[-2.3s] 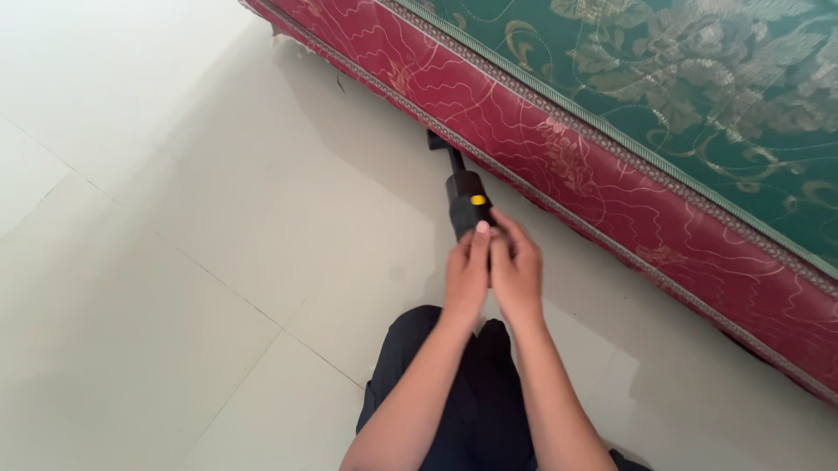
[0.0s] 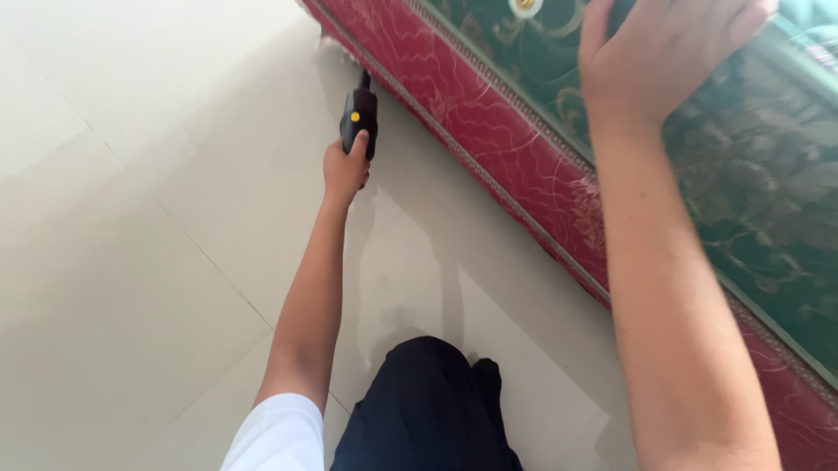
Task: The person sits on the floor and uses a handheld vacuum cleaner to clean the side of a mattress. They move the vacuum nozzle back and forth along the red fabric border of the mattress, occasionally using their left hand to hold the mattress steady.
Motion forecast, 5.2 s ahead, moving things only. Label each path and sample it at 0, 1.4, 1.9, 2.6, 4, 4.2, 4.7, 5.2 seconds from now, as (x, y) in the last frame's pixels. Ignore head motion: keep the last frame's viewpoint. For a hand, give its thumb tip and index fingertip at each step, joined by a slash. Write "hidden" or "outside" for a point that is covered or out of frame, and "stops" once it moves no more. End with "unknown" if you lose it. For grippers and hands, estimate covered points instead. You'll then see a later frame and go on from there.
black handheld vacuum cleaner: (360, 118) (482, 211) (506, 264) (476, 231) (587, 378) (604, 412) (633, 436) (659, 445)
left hand: (364, 129)/(365, 153) (509, 230)/(493, 238) (520, 292)/(507, 301) (464, 188)/(466, 193) (526, 276)/(520, 266) (525, 280)/(518, 269) stops
right hand: (618, 3)/outside (513, 223)/(526, 185) (507, 326)/(547, 282) (471, 277)/(487, 245) (564, 423)/(597, 409) (589, 467)/(627, 457) outside outside

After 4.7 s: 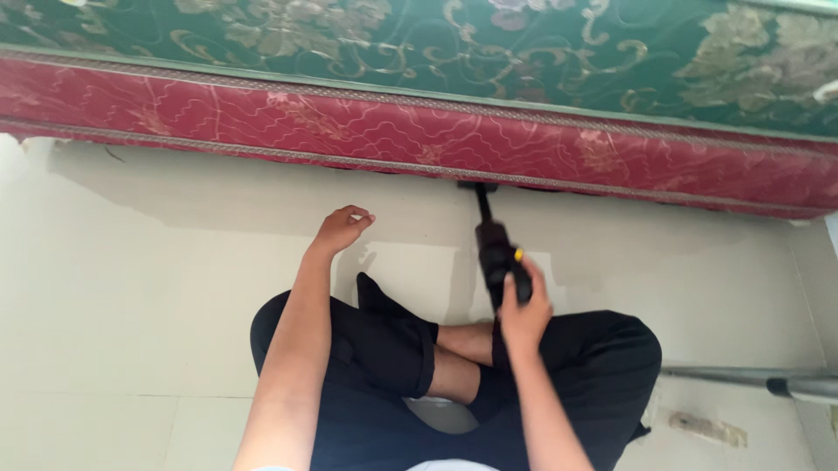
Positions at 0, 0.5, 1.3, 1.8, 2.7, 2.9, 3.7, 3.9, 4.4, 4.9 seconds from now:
black handheld vacuum cleaner: (495, 250) (512, 241) (559, 263) (586, 272) (667, 254) (682, 245) (717, 233) (737, 227) (760, 220) (733, 219)
left hand: (372, 219)/(365, 215) (372, 221)/(366, 218) (381, 220)/(377, 213) (383, 223)/(378, 218) (382, 225)/(377, 218) (384, 223)/(377, 217) (385, 221)/(381, 216) (380, 224)/(378, 217) (375, 227)/(374, 220) (385, 220)/(384, 215)
right hand: (508, 277)/(522, 259) (524, 274)/(534, 247) (566, 300)/(582, 268) (584, 301)/(605, 279) (674, 262)/(689, 254) (694, 257)/(710, 249) (714, 243)/(738, 237) (739, 236)/(759, 230) (760, 226)/(783, 222) (729, 227)/(755, 223)

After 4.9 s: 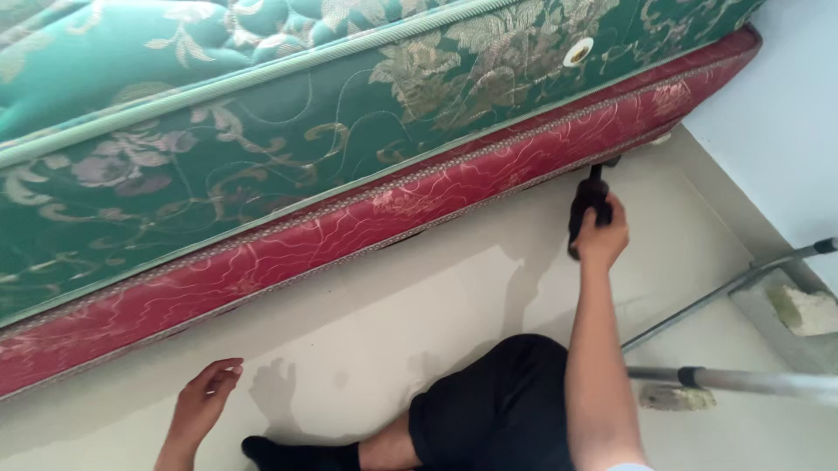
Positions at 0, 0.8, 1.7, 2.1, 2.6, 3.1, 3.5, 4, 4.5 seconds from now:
black handheld vacuum cleaner: (591, 200) (517, 290) (345, 405) (282, 426) (226, 450) outside outside (141, 456) (90, 452)
left hand: (237, 373)/(239, 362) (218, 386)/(222, 376) (204, 395)/(209, 386) (207, 401)/(211, 390) (201, 408)/(202, 398) (156, 408)/(162, 401) (140, 405)/(149, 392) (92, 422)/(100, 409) (37, 467)/(46, 449)
right hand: (590, 210)/(611, 196) (519, 309)/(535, 289) (354, 435)/(361, 397) (298, 452)/(299, 414) outside/(246, 447) outside/(219, 468) outside/(186, 466) outside/(150, 445) outside/(102, 447)

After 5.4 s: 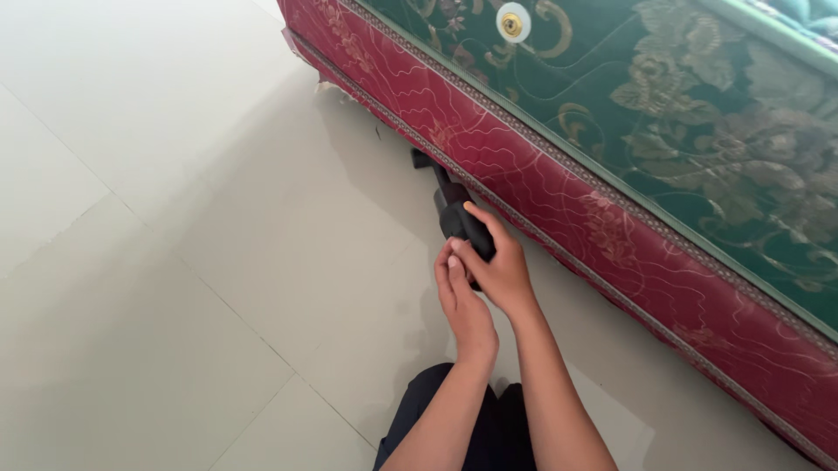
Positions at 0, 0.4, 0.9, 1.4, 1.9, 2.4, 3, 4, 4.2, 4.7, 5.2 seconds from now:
black handheld vacuum cleaner: (456, 212) (458, 218) (439, 194) (358, 168) (373, 186) (412, 207) (490, 255) (517, 271) (594, 355) outside (542, 341)
left hand: (450, 260)/(457, 240) (475, 237)/(487, 252) (470, 219)/(457, 226) (372, 185)/(354, 191) (384, 206)/(380, 221) (426, 216)/(421, 233) (541, 252)/(499, 247) (478, 218)/(470, 213) (512, 233)/(501, 228) (567, 273)/(560, 263) (527, 261)/(521, 261)
right hand: (459, 240)/(469, 206) (482, 245)/(480, 215) (557, 144)/(567, 141) (534, 155)/(559, 158) (543, 157)/(569, 166) (560, 186)/(567, 190) (519, 331)/(543, 293) (528, 317)/(526, 288) (612, 409)/(618, 374) outside (538, 387)/(560, 348)

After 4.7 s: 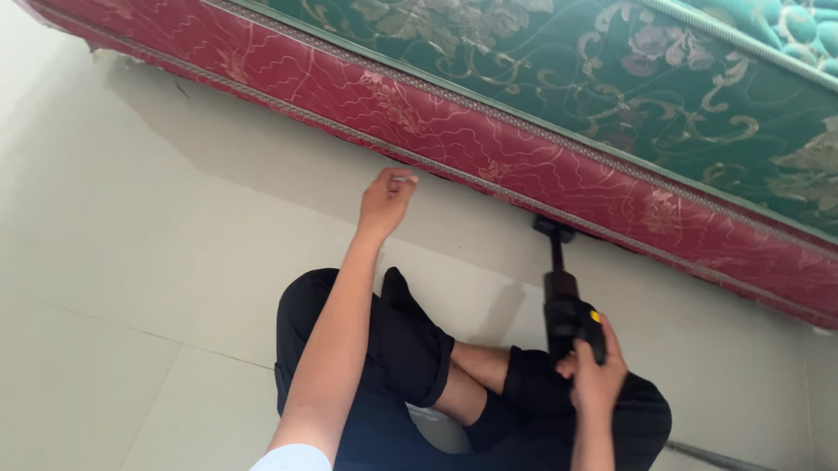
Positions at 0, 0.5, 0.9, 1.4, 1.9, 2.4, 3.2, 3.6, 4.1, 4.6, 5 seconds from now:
black handheld vacuum cleaner: (564, 306) (408, 244) (562, 307) (602, 332) (549, 353) (625, 379) (528, 356) (535, 305) (506, 274) (459, 317) (469, 252)
left hand: (413, 179)/(407, 173) (384, 183)/(380, 185) (414, 199)/(409, 196) (438, 217)/(431, 209) (428, 205)/(425, 200) (435, 210)/(428, 205) stops
right hand: (577, 340)/(601, 314) (415, 283)/(424, 244) (583, 343)/(599, 318) (604, 364)/(625, 345) (575, 400)/(585, 366) (652, 416)/(659, 390) (522, 410)/(522, 373) (533, 341)/(533, 314) (505, 309)/(505, 286) (456, 367)/(452, 338) (463, 282)/(461, 261)

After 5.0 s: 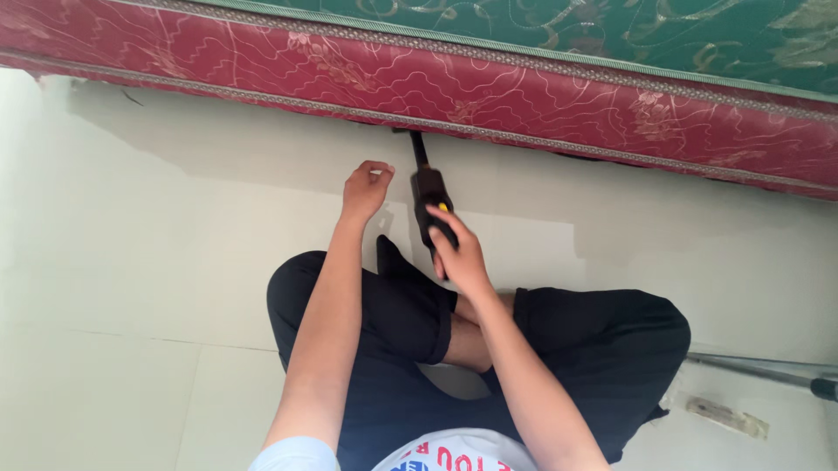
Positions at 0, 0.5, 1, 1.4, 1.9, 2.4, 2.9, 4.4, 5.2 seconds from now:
black handheld vacuum cleaner: (431, 199) (519, 226) (467, 239) (582, 238) (523, 233) (644, 227) (662, 208) (760, 218) (794, 228)
left hand: (391, 170)/(385, 169) (392, 172)/(384, 170) (389, 173)/(383, 172) (393, 175)/(384, 174) (394, 179)/(392, 176) (401, 180)/(396, 177) (403, 184)/(397, 181) (669, 275)/(664, 257) (661, 278)/(659, 262)
right hand: (432, 230)/(426, 210) (517, 248)/(543, 225) (490, 274)/(509, 236) (576, 254)/(599, 238) (542, 263)/(557, 242) (635, 238)/(630, 236) (650, 232)/(646, 228) (722, 234)/(725, 232) (761, 246)/(765, 245)

